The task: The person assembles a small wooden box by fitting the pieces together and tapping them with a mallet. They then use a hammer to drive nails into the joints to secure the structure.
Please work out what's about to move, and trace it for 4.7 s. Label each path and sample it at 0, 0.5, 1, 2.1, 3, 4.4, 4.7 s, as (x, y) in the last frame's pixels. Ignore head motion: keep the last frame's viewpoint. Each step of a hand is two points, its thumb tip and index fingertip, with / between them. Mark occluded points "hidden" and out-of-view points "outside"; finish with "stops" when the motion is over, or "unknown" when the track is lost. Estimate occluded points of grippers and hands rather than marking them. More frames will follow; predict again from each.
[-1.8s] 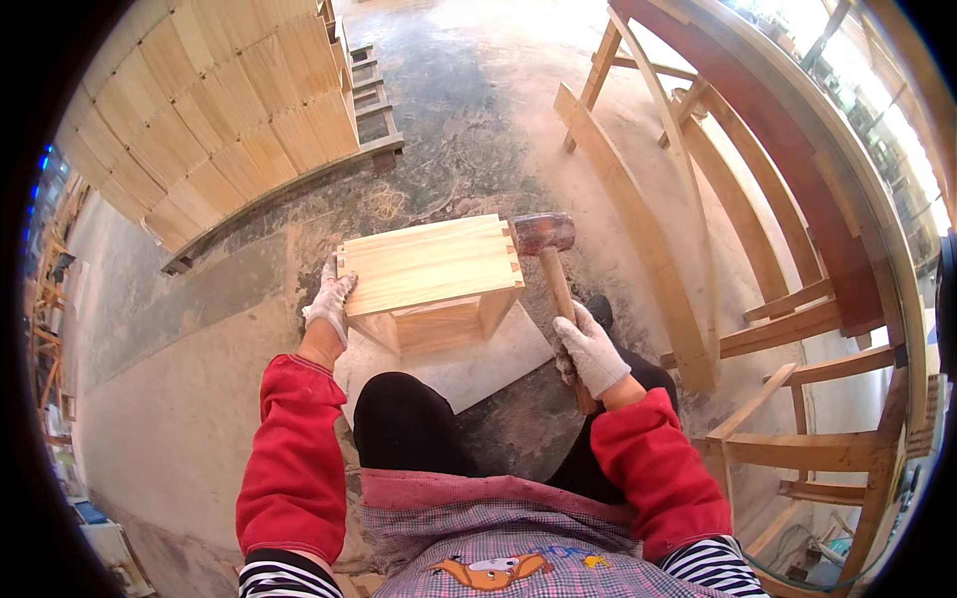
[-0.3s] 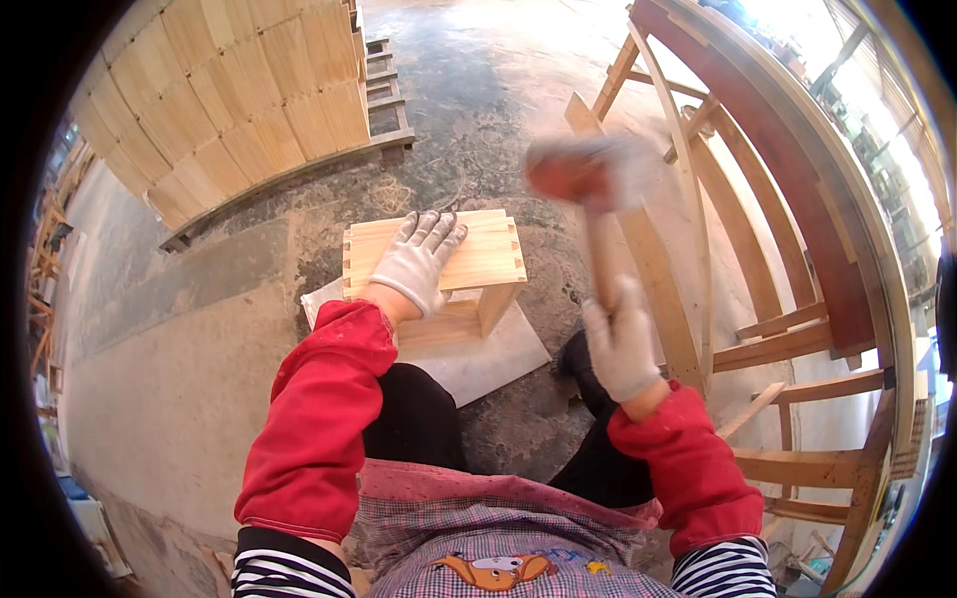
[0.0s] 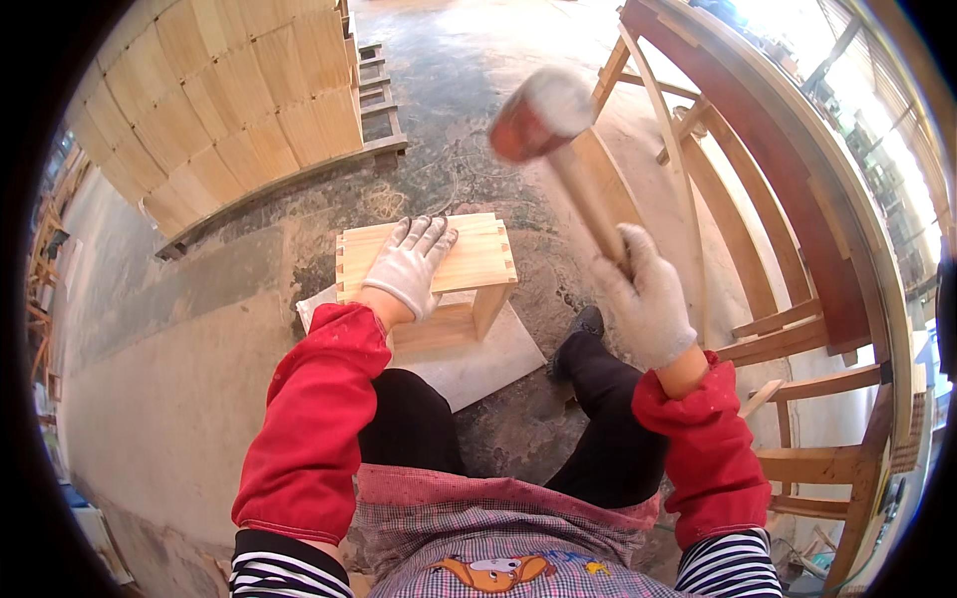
small wooden box frame: (429, 278) (429, 278) (428, 277) (439, 273) (442, 270) (456, 260) (445, 257)
red mallet with wooden handle: (576, 172) (586, 157) (624, 149) (556, 263) (542, 224) (418, 269) (401, 163)
left hand: (433, 292)/(448, 230) (437, 291)/(447, 229) (442, 289)/(449, 227) (449, 282)/(459, 223) (452, 278)/(459, 216) (394, 278)/(369, 245) (390, 281)/(369, 252)
right hand: (597, 265)/(608, 246) (593, 259)/(605, 246) (612, 269)/(623, 255) (581, 314)/(598, 305) (566, 267)/(582, 262) (463, 314)/(475, 298) (454, 267)/(470, 255)

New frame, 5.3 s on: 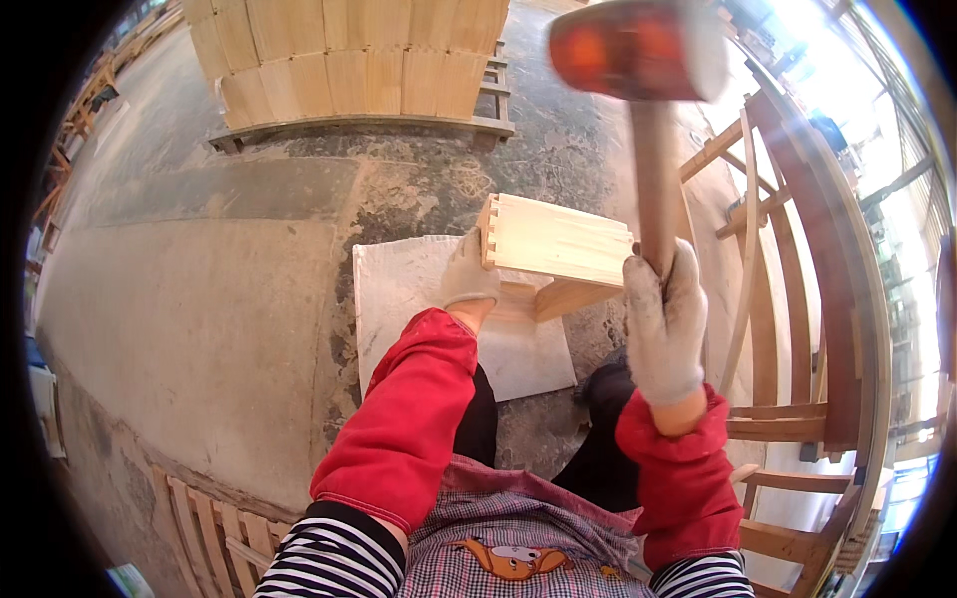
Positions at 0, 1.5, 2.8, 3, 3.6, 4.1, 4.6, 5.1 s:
small wooden box frame: (550, 260) (544, 259) (542, 256) (540, 252) (548, 254) (540, 254) (507, 246) (463, 240)
red mallet with wooden handle: (652, 135) (626, 138) (538, 232) (613, 138) (556, 220) (540, 264) (663, 286) (611, 309)
left hand: (488, 256)/(477, 226) (484, 261)/(474, 223) (482, 262)/(475, 231) (479, 259)/(470, 229) (483, 263)/(474, 230) (475, 263)/(470, 231) (452, 266)/(440, 261) (539, 306)/(517, 290)
right hand: (621, 271)/(623, 265) (619, 262)/(628, 257) (581, 297)/(602, 299) (599, 273)/(610, 271) (573, 281)/(587, 283) (576, 319)/(593, 321) (649, 334)/(644, 345) (608, 363)/(607, 364)

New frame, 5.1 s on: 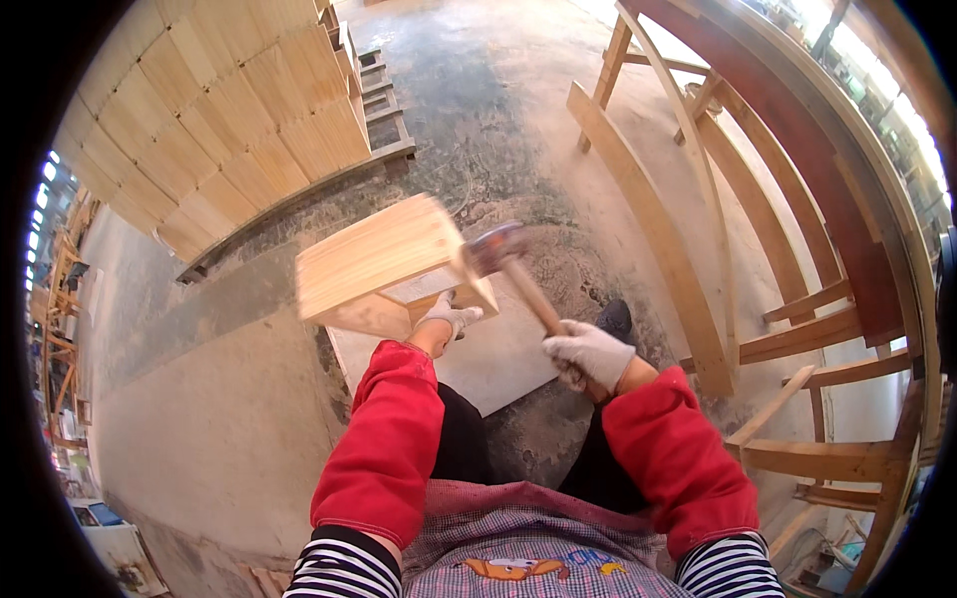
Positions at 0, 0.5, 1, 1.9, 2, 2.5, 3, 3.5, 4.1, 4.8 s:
small wooden box frame: (392, 274) (341, 303) (442, 283) (364, 324) (365, 326) (373, 319) (374, 322) hidden hidden (377, 317)
red mallet with wooden handle: (523, 287) (498, 270) (596, 270) (488, 309) (489, 303) (480, 140) (455, 153) (506, 186) (507, 270) (462, 101)
left hand: (478, 306)/(458, 298) (343, 271)/(350, 273) (344, 331)/(362, 324) (274, 356)/(280, 351) (275, 348)/(277, 343) (369, 294)/(342, 263) (365, 301)/(339, 270) unknown
right hand: (542, 346)/(547, 346) (508, 335)/(514, 336) (589, 291)/(594, 306) (511, 355)/(521, 360) (515, 352)/(525, 357) (512, 314)/(519, 280) (489, 293)/(506, 277) (518, 311)/(534, 303) (546, 344)/(564, 337) (504, 246)/(520, 245)

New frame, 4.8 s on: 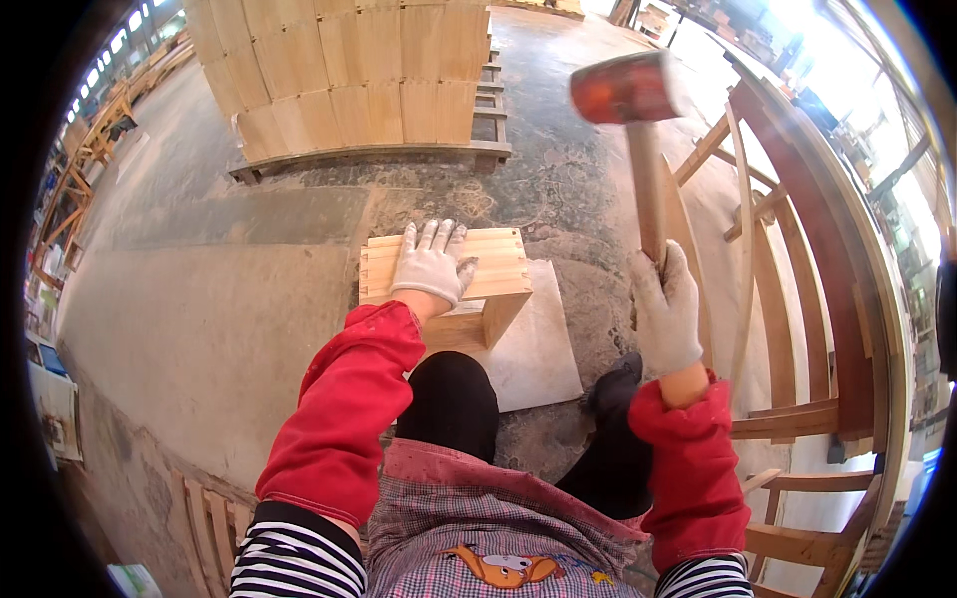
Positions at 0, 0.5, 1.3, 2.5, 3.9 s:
small wooden box frame: (447, 286) (453, 285) (463, 274) (466, 277) (458, 277)
red mallet with wooden handle: (641, 149) (598, 152) (557, 244) (442, 140) (385, 207)
left hand: (471, 261)/(458, 226) (480, 262)/(465, 225) (477, 286)/(460, 241) (404, 290)/(378, 265) (393, 281)/(384, 258)
right hand: (630, 262)/(635, 268) (597, 267)/(611, 268) (578, 304)/(596, 305) (463, 291)/(478, 282) (452, 325)/(473, 310)

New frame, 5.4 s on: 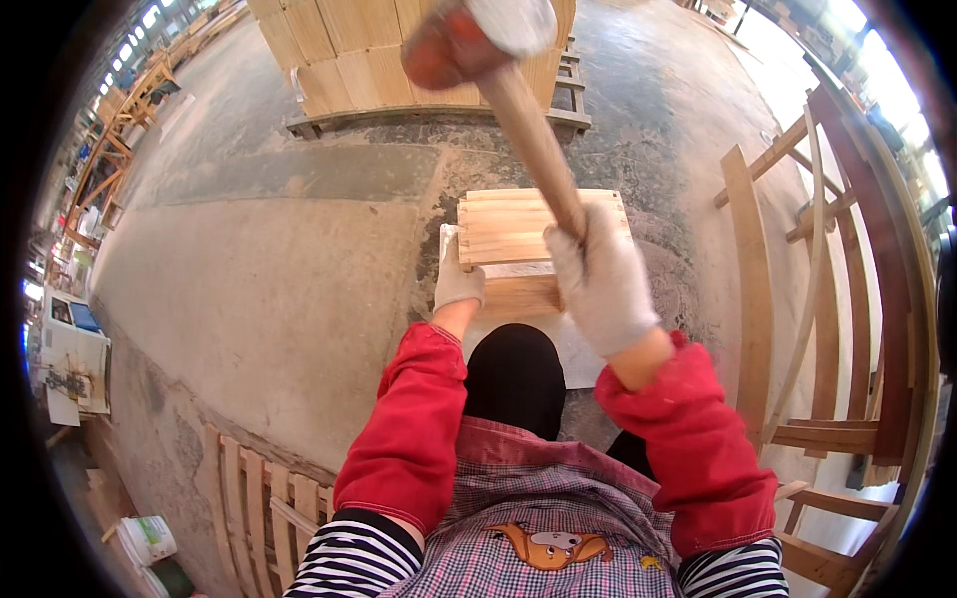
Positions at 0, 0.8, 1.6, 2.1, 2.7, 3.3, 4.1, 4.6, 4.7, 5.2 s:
small wooden box frame: (535, 248) (537, 247) (548, 245) (550, 240) (550, 243) (558, 241) (642, 275) (639, 324) (661, 341) (661, 351)
red mallet with wooden handle: (517, 112) (507, 190) (612, 268) (693, 268) (678, 250) (711, 287) hidden hidden hidden hidden
left hand: (473, 263)/(462, 231) (474, 264)/(462, 234) (479, 263)/(454, 221) (554, 222)/(542, 178) (552, 220)/(545, 180) (562, 223)/(544, 182) (638, 193)/(620, 212) (622, 258)/(617, 266) (631, 285)/(635, 283) (350, 323)/(344, 317)
right hand: (548, 237)/(568, 234) (578, 273)/(601, 271) (638, 344)/(647, 342) (696, 334)/(705, 332) (697, 329)/(709, 333) (694, 355)/(686, 369) unknown

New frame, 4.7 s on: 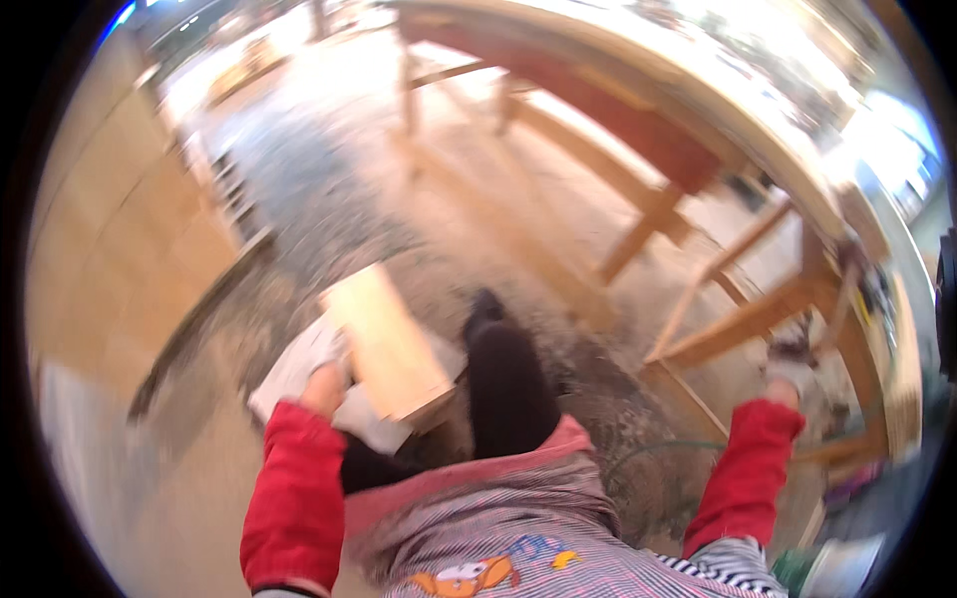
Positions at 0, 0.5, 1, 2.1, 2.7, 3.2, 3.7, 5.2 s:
small wooden box frame: (386, 347) (384, 357) (384, 357) (384, 357) (376, 359) (384, 358) (364, 355) (343, 341)
metal claw hammer: hidden (475, 330) (406, 350) (464, 352) (432, 356) (421, 362) (409, 361) (428, 336)
blue-gray patterned rag: hidden outside outside (406, 349) (345, 290) (362, 261) (273, 267) (279, 328)
left hand: (330, 336)/(341, 328) (236, 526)/(235, 526) outside (435, 372)/(398, 335) (356, 307)/(343, 278) (390, 260)/(372, 260) (285, 266)/(275, 274) (310, 334)/(303, 323)
right hand: (811, 320)/(799, 305) (471, 321)/(461, 311) (393, 342)/(388, 333) (429, 405)/(420, 358) (422, 382)/(416, 364) (412, 393)/(411, 374) (400, 394)/(397, 376) (411, 348)/(411, 336)

